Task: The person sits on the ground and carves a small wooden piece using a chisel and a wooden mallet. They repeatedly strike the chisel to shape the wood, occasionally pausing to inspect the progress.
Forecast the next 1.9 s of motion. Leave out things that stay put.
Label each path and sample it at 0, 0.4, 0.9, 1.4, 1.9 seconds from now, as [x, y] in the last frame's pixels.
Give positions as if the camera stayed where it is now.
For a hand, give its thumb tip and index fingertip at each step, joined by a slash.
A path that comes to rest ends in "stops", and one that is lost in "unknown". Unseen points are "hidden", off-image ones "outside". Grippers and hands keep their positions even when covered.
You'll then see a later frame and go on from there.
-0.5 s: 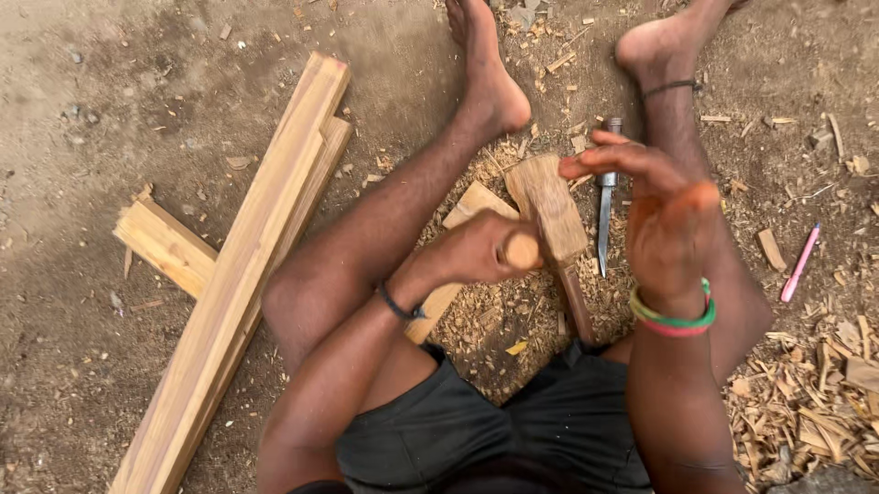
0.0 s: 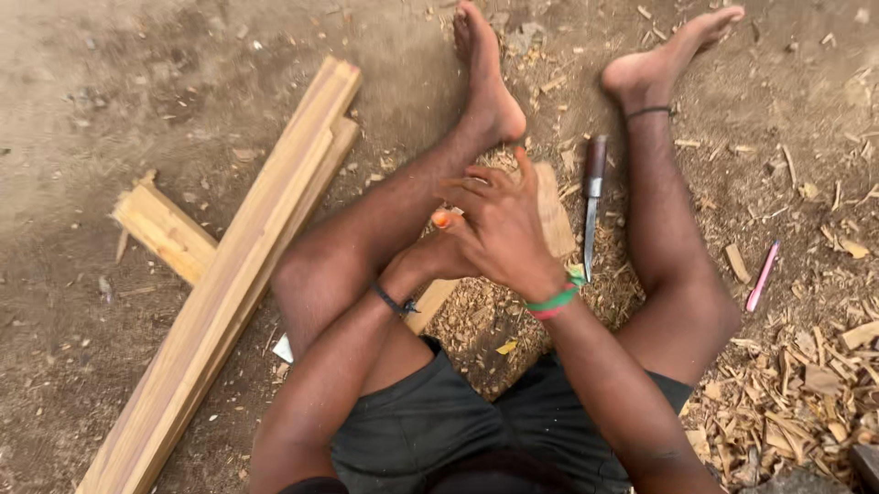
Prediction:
chisel with round wooden handle: [526, 228] [518, 220] [515, 226] [528, 220] [544, 207]
left hand: [501, 261]/[503, 234] [534, 239]/[527, 223] [548, 239]/[526, 230] [557, 238]/[537, 229] [569, 230]/[565, 214]
right hand: [446, 217]/[447, 191] [579, 177]/[530, 173] [603, 195]/[570, 204] [582, 206]/[555, 213] [685, 126]/[621, 110]

